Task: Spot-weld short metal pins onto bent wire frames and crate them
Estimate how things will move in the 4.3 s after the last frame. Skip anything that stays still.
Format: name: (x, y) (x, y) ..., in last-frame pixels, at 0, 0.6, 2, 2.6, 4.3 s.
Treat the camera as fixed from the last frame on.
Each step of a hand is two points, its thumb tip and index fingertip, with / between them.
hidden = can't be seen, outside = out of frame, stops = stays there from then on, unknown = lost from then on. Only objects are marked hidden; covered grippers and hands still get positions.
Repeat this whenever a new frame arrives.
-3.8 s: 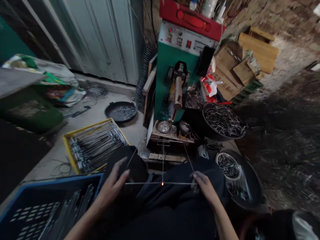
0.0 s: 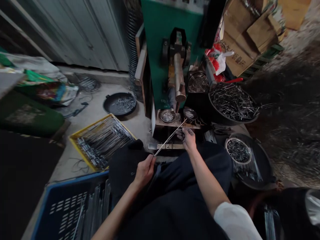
bent wire frame with crossbar: (170, 139) (174, 144) (170, 139) (167, 132) (162, 125)
short metal pin: (182, 129) (187, 129) (183, 126) (177, 124) (182, 110)
left hand: (154, 159)/(156, 161) (162, 164)/(166, 155) (153, 156)/(156, 150) (148, 153)/(151, 148) (142, 138)/(146, 134)
right hand: (182, 128)/(184, 130) (189, 123)/(190, 126) (184, 123)/(186, 126) (178, 123)/(179, 126) (185, 107)/(184, 109)

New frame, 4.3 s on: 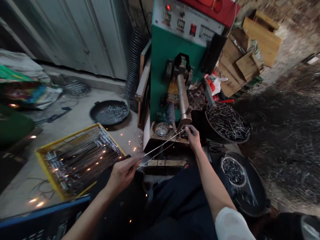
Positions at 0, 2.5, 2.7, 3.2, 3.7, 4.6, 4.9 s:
bent wire frame with crossbar: (163, 146) (161, 144) (167, 145) (166, 145) (163, 145) (181, 138) (183, 133)
short metal pin: hidden hidden hidden hidden hidden (176, 146) (179, 141)
left hand: (140, 162)/(144, 157) (125, 173)/(125, 168) (125, 175)/(125, 169) (126, 174)/(126, 168) (137, 160)/(136, 154) (163, 154)/(163, 155) (167, 149)/(167, 151)

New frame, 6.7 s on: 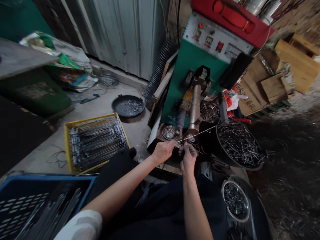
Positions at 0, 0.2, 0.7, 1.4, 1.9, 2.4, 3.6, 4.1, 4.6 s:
bent wire frame with crossbar: (195, 136) (195, 137) (196, 144) (66, 122) (92, 141) (93, 144) hidden hidden hidden
left hand: (175, 144)/(174, 147) (176, 143)/(174, 145) (175, 145)/(173, 147) (39, 123)/(38, 129) (54, 145)/(65, 145) (64, 156)/(69, 157) outside outside outside
right hand: (186, 142)/(184, 148) (187, 142)/(185, 147) (169, 180)/(167, 184) (151, 205)/(151, 207) (150, 203)/(149, 207) (150, 199)/(151, 202) (156, 203)/(158, 195) (162, 205)/(162, 207) (163, 204)/(161, 201)

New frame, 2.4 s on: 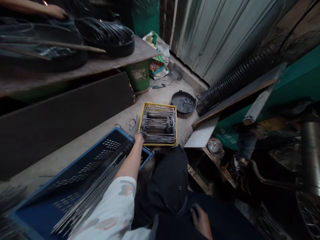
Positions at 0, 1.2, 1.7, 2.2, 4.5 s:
bundle of bent wire frames: hidden (98, 189) (96, 189) (99, 187) (100, 182)
left hand: (142, 128)/(143, 129) (96, 189)/(94, 191) (95, 193)/(94, 192) (93, 195)/(89, 199) (96, 189)/(94, 190)
right hand: (192, 208)/(189, 209) (196, 217)/(196, 208) (198, 221)/(197, 222) (197, 219)/(196, 214) (195, 222)/(192, 219)

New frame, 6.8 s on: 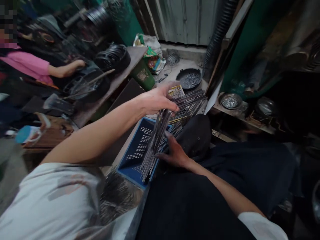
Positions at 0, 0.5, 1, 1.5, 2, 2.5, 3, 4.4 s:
bundle of bent wire frames: (173, 127) (205, 129) (197, 136) (189, 137) (179, 132) (175, 128) (176, 129) (184, 132)
bent wire frame: hidden hidden hidden hidden hidden hidden (189, 126) (220, 123)
right hand: (156, 155)/(162, 131) (221, 130)/(211, 130) (230, 135)/(223, 138) (216, 146)/(215, 148) (194, 135)/(196, 135) (194, 131)/(195, 135) (197, 129)/(198, 132) (237, 123)/(241, 121)

